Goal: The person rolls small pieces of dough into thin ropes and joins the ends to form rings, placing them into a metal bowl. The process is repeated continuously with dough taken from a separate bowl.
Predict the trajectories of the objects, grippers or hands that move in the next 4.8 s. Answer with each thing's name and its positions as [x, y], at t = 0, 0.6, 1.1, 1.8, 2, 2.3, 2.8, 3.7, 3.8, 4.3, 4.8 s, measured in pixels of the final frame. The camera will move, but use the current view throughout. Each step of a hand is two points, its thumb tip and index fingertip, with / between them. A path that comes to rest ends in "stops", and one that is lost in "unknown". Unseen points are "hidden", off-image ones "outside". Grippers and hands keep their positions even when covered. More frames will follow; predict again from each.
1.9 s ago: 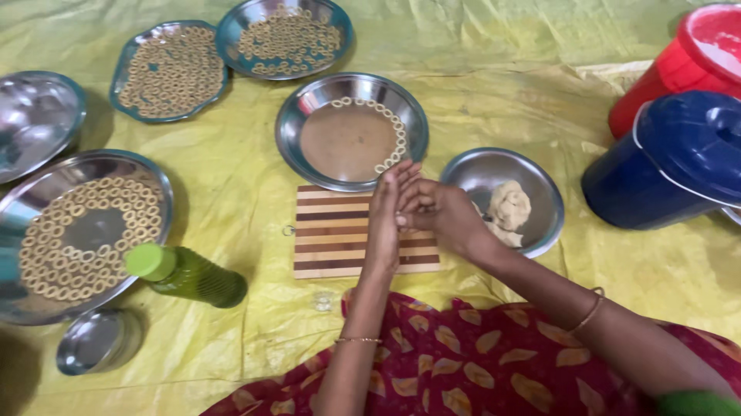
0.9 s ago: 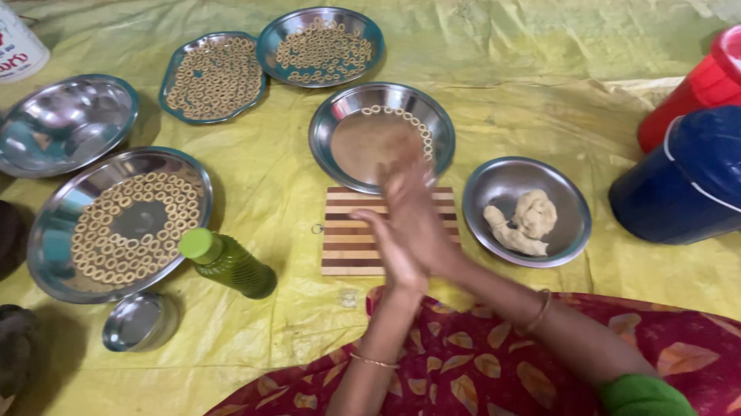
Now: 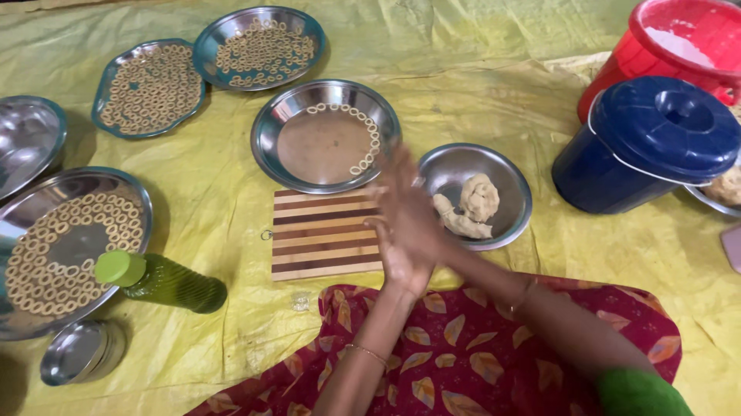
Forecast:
small piece of pale dough: hidden [419, 223] [396, 199] [411, 230] [411, 227] [410, 224] [408, 219] [409, 234] [399, 243] [387, 234] hidden
left hand: [370, 220]/[406, 195] [369, 212]/[420, 185] [360, 212]/[400, 186] [365, 204]/[425, 189] [379, 207]/[421, 194] [372, 211]/[398, 189] [365, 200]/[418, 185] [370, 206]/[423, 194] [366, 211]/[408, 190] [358, 212]/[398, 189] [352, 214]/[386, 186]
right hand: [375, 191]/[385, 148] [388, 156]/[400, 128] [386, 198]/[390, 161] [402, 161]/[395, 134] [386, 179]/[383, 145] [354, 217]/[370, 188] [415, 152]/[410, 130] [390, 156]/[403, 111] [415, 172]/[421, 134] [365, 197]/[388, 150] [370, 224]/[363, 183]

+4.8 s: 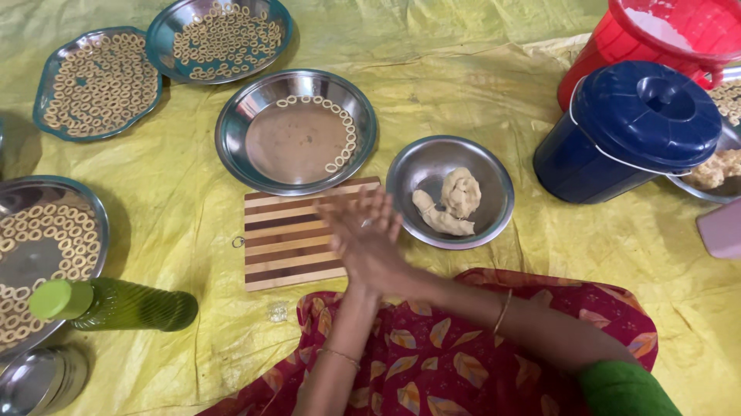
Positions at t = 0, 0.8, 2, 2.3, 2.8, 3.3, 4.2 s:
small piece of pale dough: hidden hidden [368, 229] [375, 231] [387, 235] hidden hidden
left hand: [329, 221]/[364, 188] [323, 215]/[366, 185] [330, 206]/[379, 183] [337, 210]/[376, 184] [345, 207]/[391, 190] [332, 221]/[370, 186] [339, 221]/[385, 196]
right hand: [348, 234]/[339, 190] [340, 242]/[312, 218] [353, 185]/[360, 148] [355, 193]/[356, 159] [377, 177]/[375, 147] [343, 210]/[368, 182] [363, 200]/[368, 178]

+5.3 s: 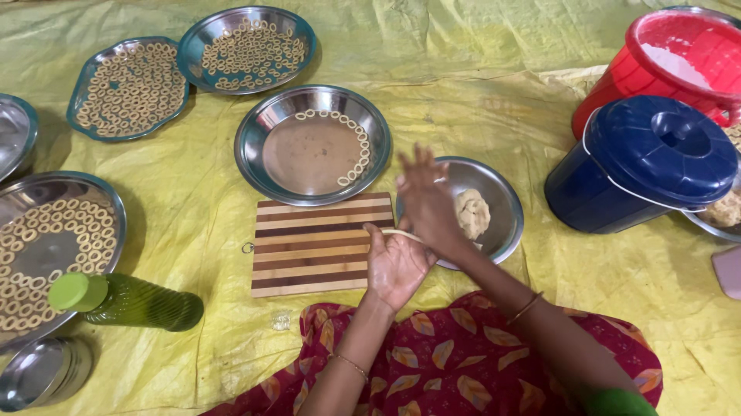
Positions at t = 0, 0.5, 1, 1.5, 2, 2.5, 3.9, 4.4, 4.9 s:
small piece of pale dough: [401, 233] [379, 228] [336, 205] [391, 206] [391, 208] [371, 244] [340, 224] [343, 225] [361, 232]
left hand: [364, 222]/[413, 200] [346, 217]/[396, 191] [270, 202]/[318, 154] [368, 197]/[395, 192] [388, 214]/[392, 202] [378, 221]/[384, 218] [299, 191]/[339, 169] [299, 191]/[340, 169] [316, 197]/[359, 172]
right hand: [392, 185]/[395, 154] [380, 204]/[388, 177] [379, 208]/[373, 206] [409, 188]/[405, 182] [395, 211]/[390, 202] [425, 207]/[419, 203] [464, 229]/[462, 223] [452, 237]/[458, 222] [442, 200]/[450, 192]

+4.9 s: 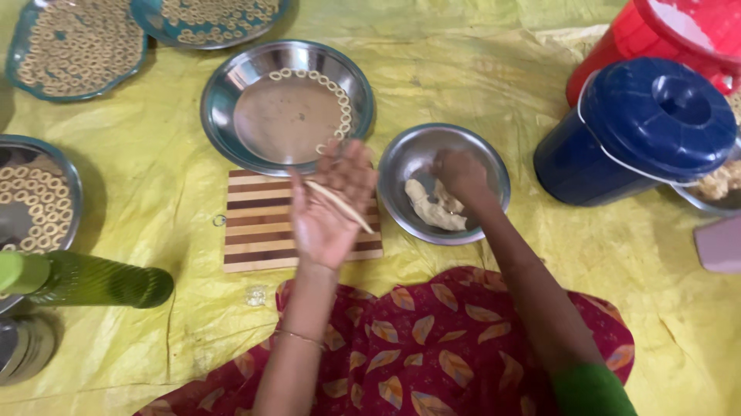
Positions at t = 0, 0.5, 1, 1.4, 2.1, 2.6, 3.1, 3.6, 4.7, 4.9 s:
small piece of pale dough: [340, 205] [360, 219] [380, 233] [395, 245] hidden hidden [353, 210] [321, 205] [386, 158] [372, 169]
left hand: [291, 166]/[338, 139] [367, 195]/[408, 174] [358, 196]/[412, 172] [355, 188]/[420, 170] [358, 200]/[405, 180] [352, 195]/[406, 176] [302, 169]/[363, 131] [263, 172]/[306, 119] [364, 184]/[371, 181] [354, 175]/[360, 167]
right hand: [427, 173]/[435, 165] [339, 198]/[326, 158] [310, 259]/[289, 206] [366, 168]/[346, 136] [312, 259]/[289, 210] [303, 285]/[278, 242] [391, 146]/[384, 130] [352, 213]/[347, 201] [402, 153]/[395, 144] [394, 171]/[390, 161]

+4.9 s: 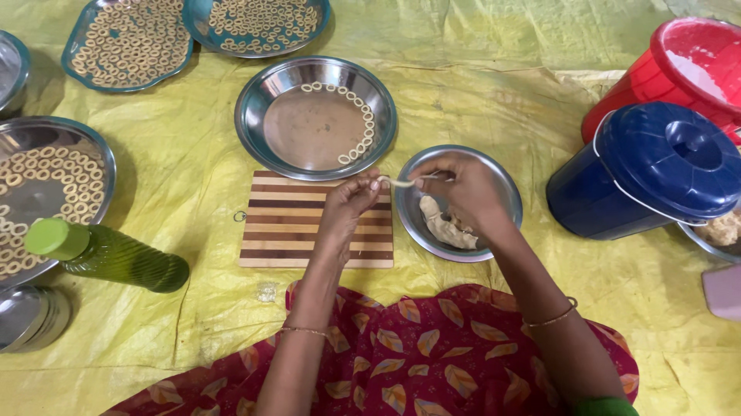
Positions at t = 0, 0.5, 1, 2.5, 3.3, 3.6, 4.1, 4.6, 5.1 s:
small piece of pale dough: [396, 183] [395, 185] [399, 184] [395, 187] [396, 182] [395, 185] [393, 188] [391, 201] [349, 167]
left hand: [379, 187]/[384, 180] [394, 190]/[392, 179] [393, 189]/[395, 178] [386, 185]/[395, 185] [385, 183]/[382, 164] [383, 184]/[382, 170] [380, 182]/[383, 173] [308, 212]/[305, 208] [308, 223]/[306, 214]
right hand: [418, 187]/[414, 177] [406, 193]/[403, 183] [409, 187]/[406, 180] [405, 189]/[399, 181] [406, 185]/[403, 169] [405, 186]/[401, 172] [404, 190]/[400, 175] [401, 199]/[395, 191] [358, 164]/[354, 161]

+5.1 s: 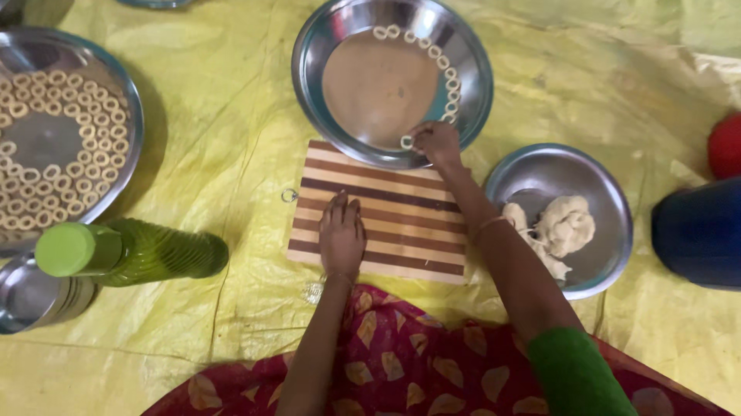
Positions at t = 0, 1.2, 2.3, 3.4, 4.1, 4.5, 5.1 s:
small piece of pale dough: [408, 142] [399, 134] [397, 125] [565, 283] [579, 300] [568, 308] [560, 313]
left hand: [357, 214]/[355, 202] [352, 205]/[350, 189] [352, 206]/[350, 191] [557, 284]/[561, 262] [567, 299]/[574, 279] [546, 294]/[557, 280] [541, 306]/[541, 294]
right hand: [418, 141]/[414, 136] [415, 126]/[407, 127] [402, 123]/[402, 113] [589, 292]/[584, 279] [594, 306]/[593, 291] [589, 317]/[585, 302] [584, 319]/[575, 300]

